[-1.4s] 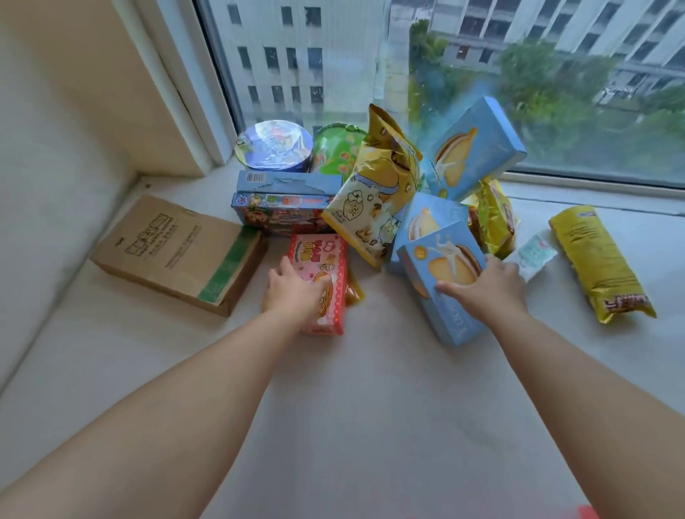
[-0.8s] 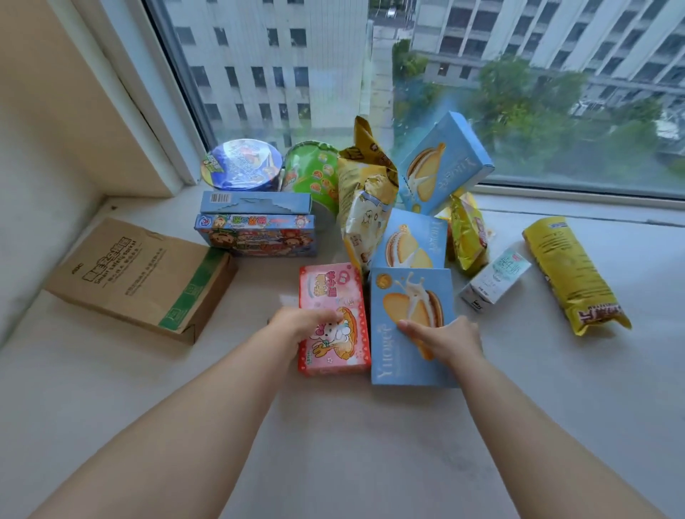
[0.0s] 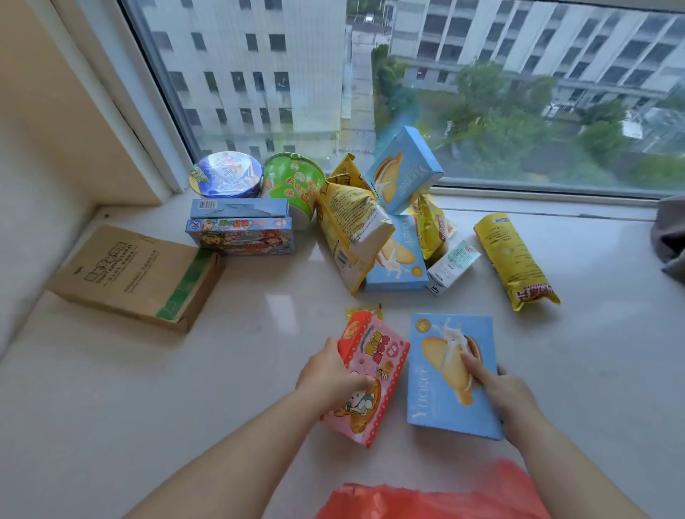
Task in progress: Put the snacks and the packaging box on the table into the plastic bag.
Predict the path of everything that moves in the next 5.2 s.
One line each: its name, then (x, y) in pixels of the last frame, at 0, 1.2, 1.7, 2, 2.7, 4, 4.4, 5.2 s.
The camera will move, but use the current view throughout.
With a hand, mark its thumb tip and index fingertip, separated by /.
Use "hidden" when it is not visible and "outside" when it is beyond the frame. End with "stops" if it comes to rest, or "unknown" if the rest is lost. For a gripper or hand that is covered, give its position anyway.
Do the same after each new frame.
pink rabbit snack box: (367, 377) (356, 411) (351, 406) outside outside outside outside outside
light blue biscuit box: (454, 375) (471, 410) outside hidden outside outside stops
small golden snack packet: (364, 314) (378, 350) hidden hidden hidden outside outside hidden
red plastic bag: (439, 501) (439, 501) (439, 501) (439, 501) (439, 501) (439, 501) outside outside
left hand: (376, 377)/(349, 350) (397, 402)/(374, 388) (416, 402)/(344, 382) outside outside outside outside (143, 296)/(148, 274)
right hand: (454, 360)/(462, 370) (462, 397)/(485, 382) outside/(622, 467) unknown

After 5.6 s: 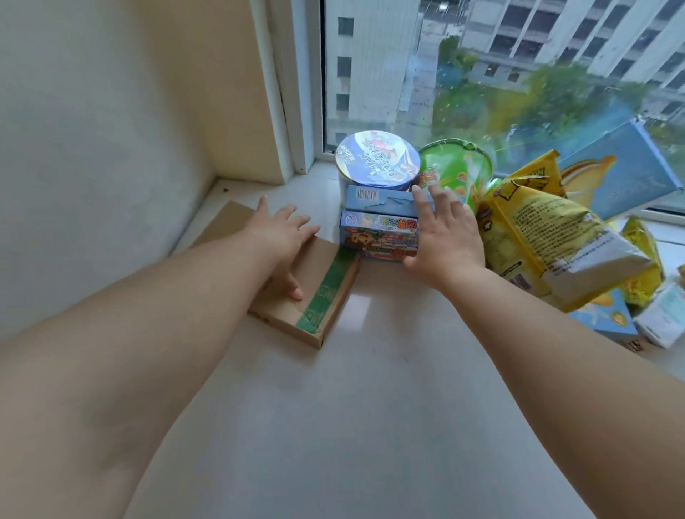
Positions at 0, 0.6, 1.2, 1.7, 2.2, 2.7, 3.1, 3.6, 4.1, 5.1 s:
brown cardboard box with green tape: (278, 273) (273, 314) outside outside hidden hidden hidden hidden hidden hidden
blue cartoon snack box: (391, 223) (385, 264) (436, 474) outside hidden hidden hidden hidden hidden hidden
left hand: (302, 298)/(315, 221) (315, 339)/(295, 276) (297, 453)/(234, 445) outside unknown
right hand: (400, 254)/(417, 182) (408, 289)/(415, 249) (431, 503)/(483, 475) outside unknown

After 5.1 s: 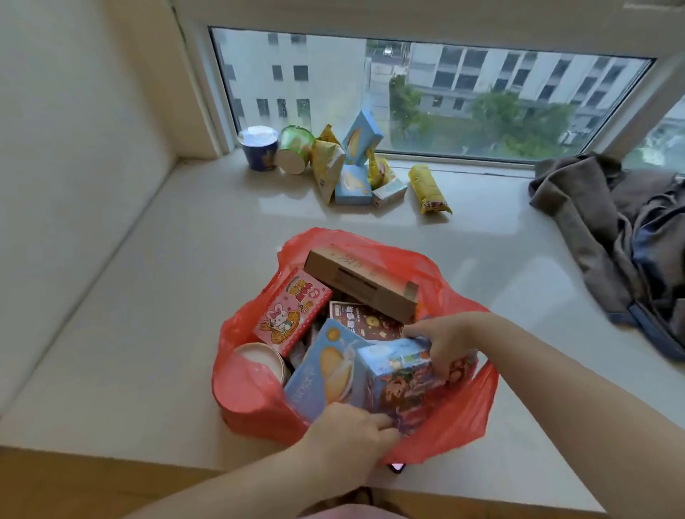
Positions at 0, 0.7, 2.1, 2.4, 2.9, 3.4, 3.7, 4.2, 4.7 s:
light blue biscuit box: (353, 185) (353, 185) (353, 185) (353, 185) (353, 185) (349, 189) (350, 191) (355, 207) (361, 197)
small yellow chip bag: (379, 170) (379, 170) (379, 170) (380, 167) (366, 173) (353, 184) (354, 184) (360, 202) (368, 189)
small white drink carton: (390, 193) (390, 193) (390, 193) (387, 195) (396, 187) (379, 170) (372, 165) (379, 183) (399, 174)
small orange and white snack packets: hidden hidden hidden (387, 160) (387, 160) (370, 167) (379, 180) hidden hidden
left hand: (356, 484)/(370, 466) (363, 375)/(366, 372) (365, 183)/(359, 176) (385, 168)/(364, 161) (366, 166)/(353, 176) (352, 179)/(340, 182) (357, 175)/(336, 176) (365, 189)/(350, 203) (368, 178)/(351, 175)
right hand: (437, 378)/(404, 348) (405, 373)/(395, 352) (383, 187)/(382, 179) (383, 201)/(384, 181) (389, 190)/(403, 185) (371, 159)/(382, 167) (362, 166)/(378, 159) (368, 184)/(389, 178) (385, 175)/(404, 172)

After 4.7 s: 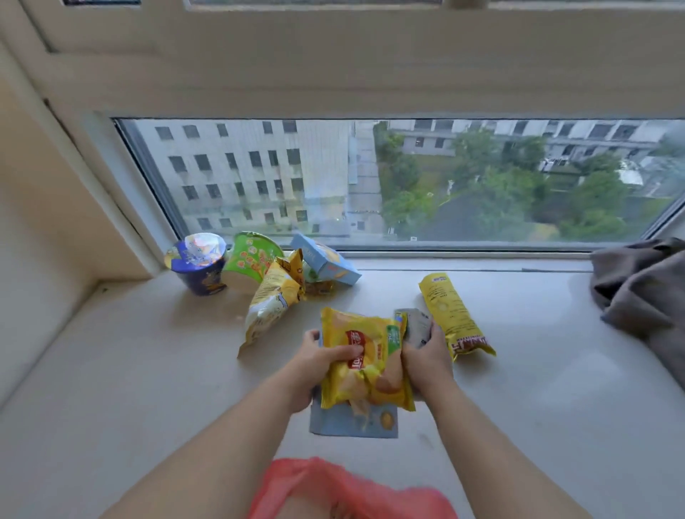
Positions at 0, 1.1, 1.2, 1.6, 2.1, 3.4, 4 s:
light blue biscuit box: (353, 401) outside outside outside outside outside outside
small yellow chip bag: (365, 361) outside outside outside outside stops
small white drink carton: (414, 329) outside outside outside outside outside outside
large yellow and white snack bag: (273, 300) (273, 300) (273, 300) (273, 300) (273, 300) (273, 300) (290, 288)
left hand: (363, 356)/(335, 336) outside outside outside outside (256, 458)/(249, 418) (317, 310)/(282, 273)
right hand: (392, 336)/(421, 317) outside outside outside outside (387, 491)/(375, 483) (425, 325)/(437, 307)

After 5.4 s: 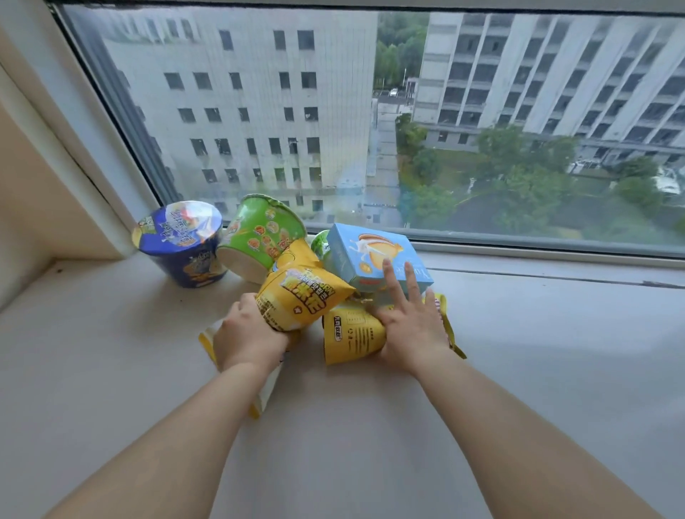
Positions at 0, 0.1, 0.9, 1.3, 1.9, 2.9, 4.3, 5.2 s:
light blue biscuit box: (377, 258) (374, 257) (394, 272) (416, 322) hidden hidden hidden hidden
large yellow and white snack bag: (278, 316) (278, 310) (276, 344) (184, 510) hidden hidden hidden hidden
long yellow chip pack: (387, 330) (384, 319) (432, 337) (496, 509) hidden hidden hidden hidden
green instant noodle cup: (260, 238) (260, 238) (260, 238) (260, 238) (260, 238) (260, 238) (260, 238) (284, 232)
small green and white bottle: (322, 244) (322, 244) (322, 244) (322, 244) (322, 244) (322, 244) (322, 244) (336, 248)
tiny yellow snack packet: (354, 285) (354, 285) (354, 285) (354, 285) (354, 285) (354, 285) (354, 285) (336, 289)
left hand: (290, 327)/(263, 307) (292, 318)/(263, 301) (278, 374)/(250, 349) outside/(145, 487) unknown
right hand: (379, 336)/(359, 300) (380, 318)/(361, 287) (419, 376)/(414, 327) outside/(448, 434) unknown

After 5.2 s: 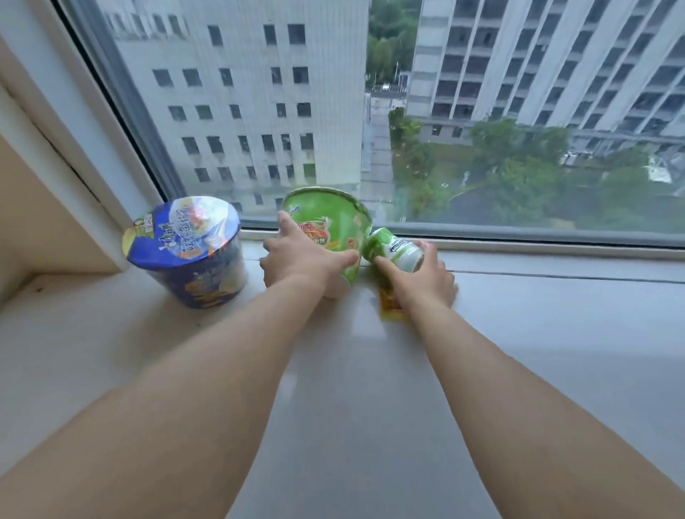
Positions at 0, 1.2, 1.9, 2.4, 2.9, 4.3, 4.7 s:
green instant noodle cup: (326, 233) (290, 409) hidden hidden hidden hidden hidden
small green and white bottle: (394, 251) (461, 473) hidden hidden hidden hidden hidden
tiny yellow snack packet: (393, 303) outside hidden hidden hidden hidden hidden
left hand: (357, 253)/(279, 213) (358, 490)/(237, 409) unknown
right hand: (375, 255)/(412, 241) (437, 504)/(491, 452) unknown

